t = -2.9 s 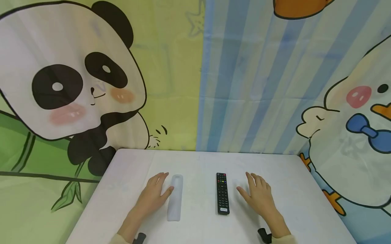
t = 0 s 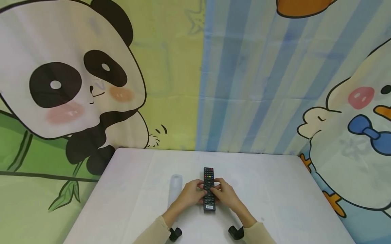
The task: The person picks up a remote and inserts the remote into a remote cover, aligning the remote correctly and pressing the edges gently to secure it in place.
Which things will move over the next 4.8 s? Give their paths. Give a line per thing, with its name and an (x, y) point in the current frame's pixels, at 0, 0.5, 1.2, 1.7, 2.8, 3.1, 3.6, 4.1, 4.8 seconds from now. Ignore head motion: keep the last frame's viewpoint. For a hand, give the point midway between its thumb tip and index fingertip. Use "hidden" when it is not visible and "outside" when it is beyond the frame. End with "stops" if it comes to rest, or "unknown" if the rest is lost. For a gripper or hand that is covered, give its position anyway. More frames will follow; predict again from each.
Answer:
black remote control: (209, 190) (203, 180) (204, 174) (203, 173) (204, 179) (204, 178) (204, 181) (201, 178) (189, 165)
left hand: (205, 189) (197, 180) (195, 179) (195, 178) (199, 179) (199, 178) (199, 181) (190, 184) (169, 187)
right hand: (210, 185) (205, 177) (206, 173) (205, 173) (207, 178) (210, 174) (207, 172) (203, 173) (191, 160)

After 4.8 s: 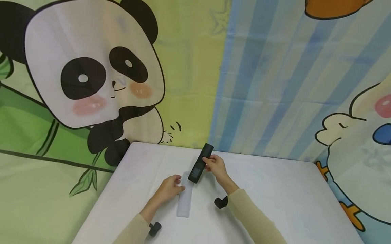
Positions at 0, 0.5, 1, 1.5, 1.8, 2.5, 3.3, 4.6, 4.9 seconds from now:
black remote control: (201, 163) (198, 164) (194, 165) (194, 166) (197, 164) (213, 162) (205, 153) stops
translucent remote cover: (185, 195) (186, 192) (185, 190) (185, 191) (184, 192) (204, 199) (218, 192) (216, 187) (216, 189)
left hand: (181, 184) (182, 184) (183, 183) (183, 180) (185, 177) (201, 179) (202, 173) stops
right hand: (203, 159) (200, 159) (195, 160) (195, 161) (198, 159) (214, 156) (217, 173) (212, 177) (212, 176)

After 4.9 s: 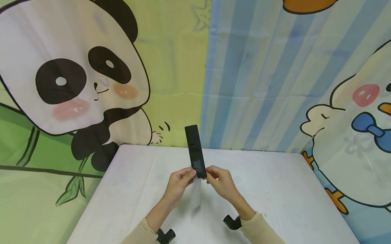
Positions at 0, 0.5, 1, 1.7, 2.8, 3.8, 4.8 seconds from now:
black remote control: (195, 152) (197, 152) (206, 160) (201, 165) (198, 161) (204, 162) (193, 164)
translucent remote cover: (196, 190) (199, 195) (197, 200) (194, 205) (204, 202) (197, 199) (192, 195)
left hand: (195, 172) (193, 173) (196, 179) (196, 180) (195, 179) (196, 181) (190, 176)
right hand: (202, 175) (206, 177) (207, 158) (199, 160) (203, 173) (204, 159) (200, 165)

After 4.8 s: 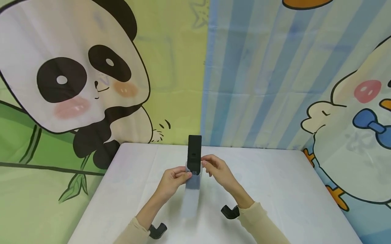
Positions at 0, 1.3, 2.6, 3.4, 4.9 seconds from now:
black remote control: (194, 162) (193, 171) (200, 171) (195, 167) (198, 174)
translucent remote cover: (192, 192) (199, 201) (195, 198) (195, 190) (201, 197)
left hand: (191, 174) (191, 166) (194, 188) (192, 175) (191, 158)
right hand: (200, 163) (198, 173) (202, 161) (200, 162) (203, 169)

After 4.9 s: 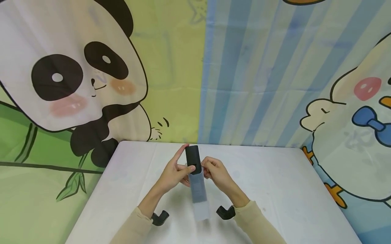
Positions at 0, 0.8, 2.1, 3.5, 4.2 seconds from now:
black remote control: (196, 173) (195, 172) (204, 176) (199, 171) (204, 170)
translucent remote cover: (199, 195) (197, 192) (206, 163) (202, 157) (208, 158)
left hand: (189, 156) (192, 162) (199, 177) (198, 175) (202, 174)

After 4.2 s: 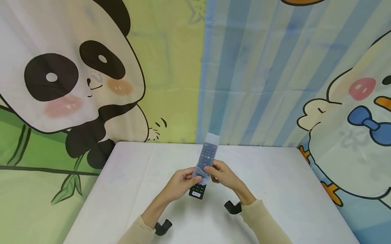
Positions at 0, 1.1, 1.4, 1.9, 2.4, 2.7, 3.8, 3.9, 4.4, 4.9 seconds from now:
black remote control: (203, 171) (207, 167) (206, 165) (199, 164) (204, 163) (208, 166) (204, 177) (202, 178) (194, 175) (189, 170)
translucent remote cover: (206, 159) (207, 156) (207, 156) (200, 155) (206, 154) (209, 156) (202, 170) (201, 170) (194, 166) (188, 161)
left hand: (201, 175) (198, 182) (204, 176) (198, 174) (200, 174) (203, 175) (193, 167) (192, 168) (194, 157) (188, 150)
right hand: (201, 167) (204, 156) (203, 158) (205, 163) (204, 165) (204, 164) (201, 169) (200, 170) (194, 171) (196, 171)

